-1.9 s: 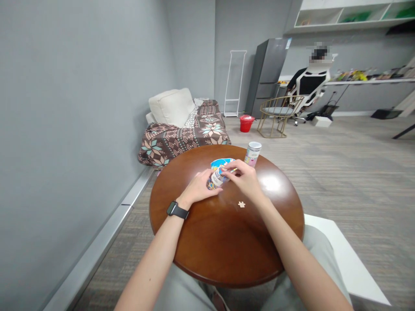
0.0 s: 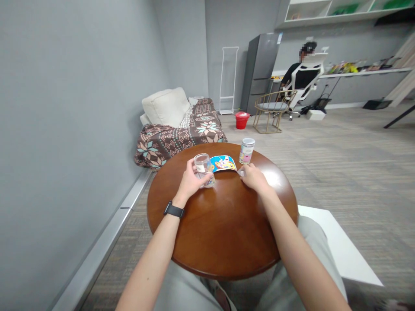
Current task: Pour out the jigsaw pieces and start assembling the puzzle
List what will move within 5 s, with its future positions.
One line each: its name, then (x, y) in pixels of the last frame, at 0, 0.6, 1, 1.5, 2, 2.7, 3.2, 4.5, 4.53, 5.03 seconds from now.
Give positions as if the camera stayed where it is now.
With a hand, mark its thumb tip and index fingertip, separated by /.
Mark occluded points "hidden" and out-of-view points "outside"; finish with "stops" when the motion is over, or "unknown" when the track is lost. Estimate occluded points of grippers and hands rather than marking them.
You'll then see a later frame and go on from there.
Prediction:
clear plastic puzzle jar: (204, 170) (206, 171) (208, 173) (206, 172) (206, 172) (206, 171) (209, 178) (208, 173) (208, 173) (204, 171)
white round jar lid: (242, 173) (233, 157) (230, 159) (242, 168) (243, 170) (247, 173) stops
bunch of colorful jigsaw pieces: (207, 180) (207, 179) (209, 179) (207, 179) (208, 179) (207, 177) (207, 177) (222, 190) stops
left hand: (212, 175)/(200, 160) (212, 178)/(202, 162) (214, 181)/(205, 164) (211, 179)/(204, 167) (211, 181)/(204, 168) (211, 181)/(206, 170) (197, 176)/(211, 168) (196, 170)/(211, 164) (196, 170)/(210, 164) (198, 169)/(202, 159)
right hand: (241, 177)/(239, 170) (229, 160)/(231, 153) (226, 160)/(230, 158) (238, 169)/(242, 163) (240, 173)/(243, 168) (224, 163)/(223, 169) (219, 167)/(211, 177) (219, 171)/(216, 175) (220, 170)/(217, 174) (226, 177)/(219, 177)

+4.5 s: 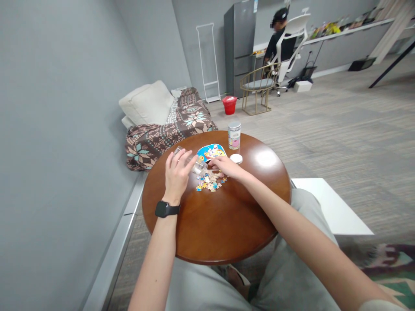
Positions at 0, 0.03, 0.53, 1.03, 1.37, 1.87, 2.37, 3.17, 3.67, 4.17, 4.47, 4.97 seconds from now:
clear plastic puzzle jar: (196, 166) (196, 166) (192, 165) (184, 161) (197, 168) (199, 169) (180, 161) (177, 169) stops
colorful puzzle picture sheet with white back: (212, 153) (212, 153) (211, 152) (205, 145) (208, 139) (208, 139) (208, 148) (209, 148) (207, 189) (218, 228) (215, 230) (214, 233)
left hand: (184, 165)/(199, 156) (184, 165)/(198, 156) (187, 164)/(188, 153) (191, 168)/(183, 159) (186, 166)/(199, 160) (189, 166)/(196, 156) (187, 164)/(171, 157) (205, 172)/(202, 164) (194, 204)/(203, 207) (220, 259)/(220, 247) (219, 247)/(225, 245) (225, 262)/(225, 256)
right hand: (210, 161)/(208, 166) (210, 161)/(208, 165) (218, 166)/(212, 167) (218, 159)/(208, 147) (220, 156)/(213, 144) (220, 155)/(212, 143) (219, 151)/(215, 145) (217, 158)/(220, 151) (227, 159)/(224, 163) (241, 251)/(230, 253) (239, 242)/(226, 239) (235, 249)/(226, 246)

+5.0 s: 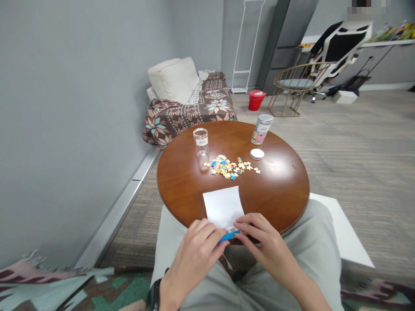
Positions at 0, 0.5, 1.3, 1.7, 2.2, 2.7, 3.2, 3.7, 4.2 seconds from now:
colorful puzzle picture sheet with white back: (224, 213) (226, 216) (226, 217) (228, 218) (228, 217) (226, 222) (224, 216) (226, 213) (222, 207)
left hand: (227, 241)/(227, 236) (225, 240)/(227, 230) (225, 231)/(229, 228) (225, 234)/(229, 226) (224, 236)/(229, 226) (227, 232)/(227, 238) (229, 237)/(231, 229) (223, 226)/(225, 219) (222, 221)/(224, 216)
right hand: (239, 233)/(231, 228) (241, 235)/(236, 231) (238, 232)/(231, 224) (238, 232)/(233, 224) (241, 237)/(230, 223) (241, 233)/(235, 237) (238, 228)/(232, 229) (238, 222)/(235, 220) (234, 206)/(232, 211)

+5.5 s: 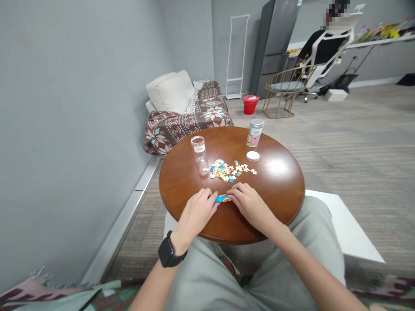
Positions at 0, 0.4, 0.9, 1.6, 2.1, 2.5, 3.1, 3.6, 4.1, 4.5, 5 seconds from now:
clear plastic puzzle jar: (200, 153) (200, 153) (198, 150) (206, 153) (206, 149) (205, 150) (212, 156) (211, 154) (210, 156) (209, 163) (207, 151)
colorful puzzle picture sheet with white back: (223, 199) (221, 169) (212, 135) (211, 142) (207, 146) (205, 149) (213, 156) (212, 154) (211, 159) (209, 165) (209, 155)
left hand: (217, 202)/(218, 195) (213, 174)/(216, 167) (205, 151)/(193, 141) (210, 154)/(206, 141) (213, 154)/(207, 141) (212, 153)/(204, 140) (212, 161)/(216, 143) (215, 160)/(214, 144) (209, 153)/(206, 137) (206, 148)/(215, 141) (208, 148)/(205, 140)
right hand: (229, 196)/(227, 195) (224, 161)/(222, 165) (218, 134)/(218, 133) (212, 146)/(211, 137) (211, 148)/(207, 149) (211, 147)/(207, 140) (217, 151)/(214, 145) (218, 145)/(215, 147) (217, 140)/(214, 141) (213, 149)/(218, 155) (224, 139)/(219, 138)

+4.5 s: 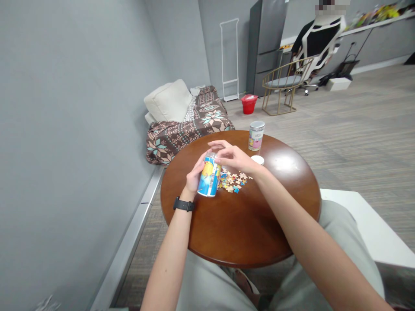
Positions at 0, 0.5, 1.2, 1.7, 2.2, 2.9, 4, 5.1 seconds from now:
clear plastic puzzle jar: (209, 175) (207, 162) (204, 158) (212, 167) (216, 168) (210, 163) (202, 160) (208, 161)
colorful puzzle picture sheet with white back: (209, 177) (209, 165) (206, 158) (214, 167) (216, 168) (211, 162) (202, 158) (209, 160)
left hand: (205, 159)/(215, 150) (207, 158)/(204, 149) (207, 164)/(203, 146) (215, 173)/(217, 156) (217, 174)/(220, 155) (212, 169)/(209, 151) (207, 163)/(200, 154) (211, 168)/(209, 154)
right hand: (211, 161)/(218, 166) (223, 146)/(218, 146) (215, 157)/(211, 152) (223, 167)/(218, 166) (220, 171)/(220, 168) (223, 157)/(219, 159) (223, 172)/(220, 173) (216, 159)/(210, 154)

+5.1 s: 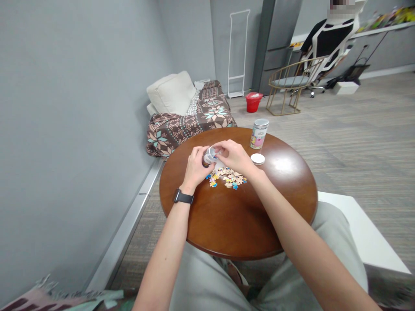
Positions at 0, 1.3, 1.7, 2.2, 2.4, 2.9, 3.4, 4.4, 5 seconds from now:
small pinch of blue jigsaw pieces: hidden hidden hidden hidden hidden hidden (223, 172) (221, 143) hidden
left hand: (212, 163)/(211, 149) (211, 157)/(202, 142) (215, 161)/(211, 145) (215, 163)/(213, 146) (216, 162)/(212, 146) (211, 159)/(206, 144) (211, 159)/(206, 144) (212, 160)/(208, 145) (215, 163)/(213, 146)
right hand: (218, 155)/(211, 149) (224, 154)/(218, 156) (219, 148)/(211, 150) (217, 148)/(209, 147) (217, 150)/(210, 149) (226, 160)/(220, 152) (225, 175)/(221, 172) (226, 144)/(220, 144) (216, 146)/(211, 147)

